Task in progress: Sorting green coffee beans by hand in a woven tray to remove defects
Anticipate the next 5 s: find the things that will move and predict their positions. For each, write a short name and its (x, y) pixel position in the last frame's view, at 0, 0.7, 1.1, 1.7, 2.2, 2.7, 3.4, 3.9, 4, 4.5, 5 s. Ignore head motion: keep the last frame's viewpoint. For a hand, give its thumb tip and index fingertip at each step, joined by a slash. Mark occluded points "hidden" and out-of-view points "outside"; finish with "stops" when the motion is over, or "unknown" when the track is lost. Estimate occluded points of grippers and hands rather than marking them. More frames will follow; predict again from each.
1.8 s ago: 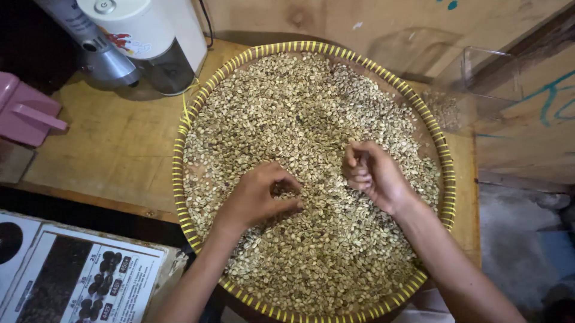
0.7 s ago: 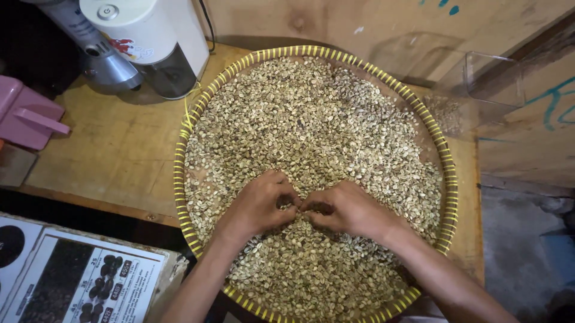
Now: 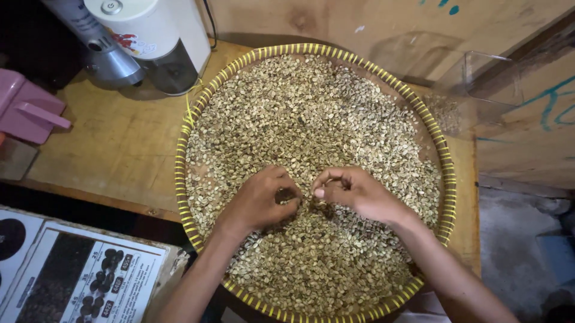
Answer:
left hand: (298, 207)/(294, 201) (296, 198)/(297, 195) (302, 206)/(299, 196) (291, 196)/(290, 191) (292, 196)/(291, 192) (292, 194)/(292, 190) (287, 179)/(285, 170) (303, 206)/(307, 180) (308, 209)/(304, 193) (274, 159)/(275, 161) (291, 184)/(284, 171)
right hand: (317, 194)/(312, 194) (322, 191)/(318, 194) (330, 173)/(329, 183) (311, 215)/(308, 214) (313, 213)/(308, 212) (312, 206)/(308, 207) (355, 147)/(355, 154) (343, 153)/(351, 176) (341, 156)/(329, 168) (322, 211)/(301, 211) (319, 194)/(305, 181)

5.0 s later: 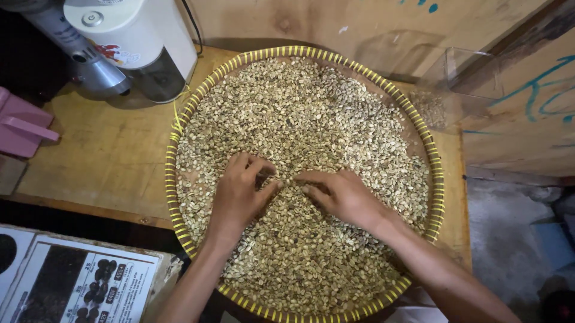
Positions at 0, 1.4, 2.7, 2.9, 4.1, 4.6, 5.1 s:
left hand: (280, 186)/(272, 174) (275, 178)/(272, 173) (277, 180)/(287, 179) (261, 170)/(272, 167) (269, 178)/(270, 171) stops
right hand: (306, 195)/(292, 183) (304, 173)/(298, 186) (317, 169)/(301, 162) (309, 185)/(296, 179) (290, 214)/(284, 210) (294, 208)/(290, 206) (302, 188)/(295, 175)

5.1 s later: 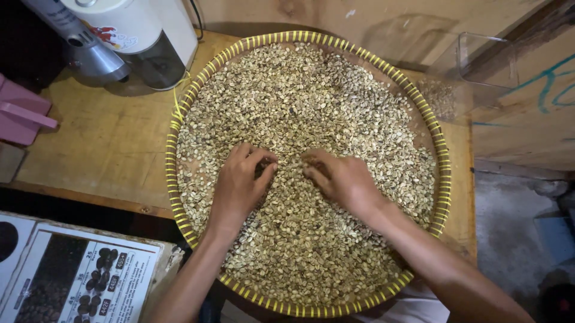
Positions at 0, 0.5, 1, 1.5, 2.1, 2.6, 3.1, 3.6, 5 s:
left hand: (273, 169)/(273, 163) (269, 166)/(270, 158) (274, 166)/(270, 162) (265, 165)/(266, 158) (273, 169)/(273, 164) (271, 168)/(278, 163) (274, 172)/(283, 171) (277, 173)/(281, 172) (289, 179)/(283, 178)
right hand: (305, 180)/(299, 166) (289, 285)/(266, 243) (303, 170)/(309, 159) (305, 197)/(299, 194) (317, 171)/(310, 166) (313, 193)/(298, 188) (320, 179)/(307, 174) (322, 179)/(312, 174) (316, 181)/(308, 172)

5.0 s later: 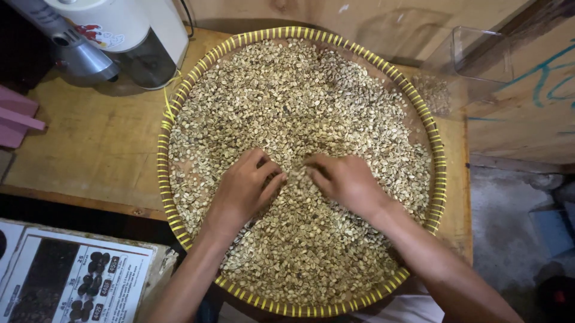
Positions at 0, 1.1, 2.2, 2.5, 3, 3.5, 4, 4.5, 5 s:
left hand: (282, 179)/(276, 178) (275, 172)/(277, 169) (272, 170)/(274, 165) (272, 170)/(274, 166) (272, 171)/(272, 166) (272, 170)/(274, 166) (283, 185)/(283, 181) (271, 173)/(273, 172) (256, 159)/(263, 154)
right hand: (309, 180)/(302, 171) (305, 193)/(300, 187) (304, 202)/(299, 201) (300, 207)/(294, 202) (304, 200)/(297, 197) (328, 152)/(322, 170) (308, 179)/(310, 183) (298, 194)/(293, 192) (307, 178)/(300, 173)

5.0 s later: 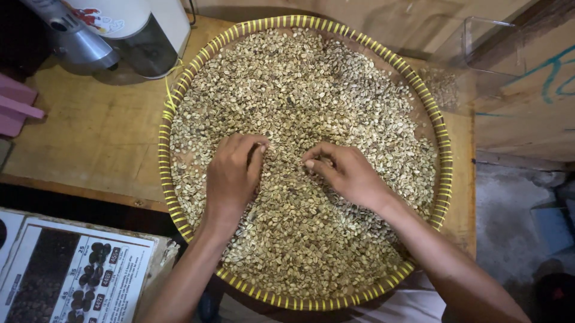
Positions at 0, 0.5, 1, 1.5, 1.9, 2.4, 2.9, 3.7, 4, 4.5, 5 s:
small handful of defective coffee beans: hidden hidden (334, 172) (338, 167) (342, 162) hidden hidden hidden (319, 166) hidden hidden
left hand: (259, 151)/(266, 146) (258, 150)/(260, 142) (295, 176)/(285, 154) (284, 167)/(280, 158) (286, 167)/(279, 153) (279, 166)/(280, 156) (279, 163)/(279, 155) (279, 165)/(278, 157) (278, 162)/(278, 158) (261, 150)/(266, 148) (258, 153)/(263, 147)
right hand: (311, 172)/(303, 166) (317, 160)/(311, 169) (318, 191)/(315, 182) (321, 160)/(320, 157) (320, 176)/(315, 168) (319, 171)/(311, 161) (320, 177)/(306, 173) (300, 246)/(292, 225) (306, 181)/(306, 172) (270, 234)/(266, 221) (306, 178)/(296, 176)

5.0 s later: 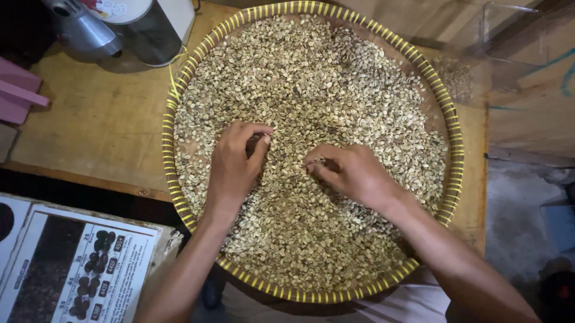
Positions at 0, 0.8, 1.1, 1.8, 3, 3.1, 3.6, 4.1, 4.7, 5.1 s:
small handful of defective coffee beans: hidden hidden hidden hidden hidden hidden hidden (323, 190) (307, 207) (323, 184)
left hand: (264, 144)/(269, 137) (270, 145)/(273, 139) (274, 144)/(276, 138) (262, 210)/(266, 205) (264, 210)/(263, 205) (265, 211)/(264, 206) (277, 207)/(275, 204) (269, 193)/(271, 190) (280, 206)/(283, 198) (269, 198)/(267, 170)
right hand: (313, 169)/(303, 167) (303, 200)/(297, 198) (297, 205)/(294, 203) (299, 209)/(296, 208) (292, 207)/(294, 201) (294, 211)/(294, 205) (309, 171)/(307, 179) (303, 171)/(307, 184) (288, 183)/(276, 194) (327, 142)/(324, 168)

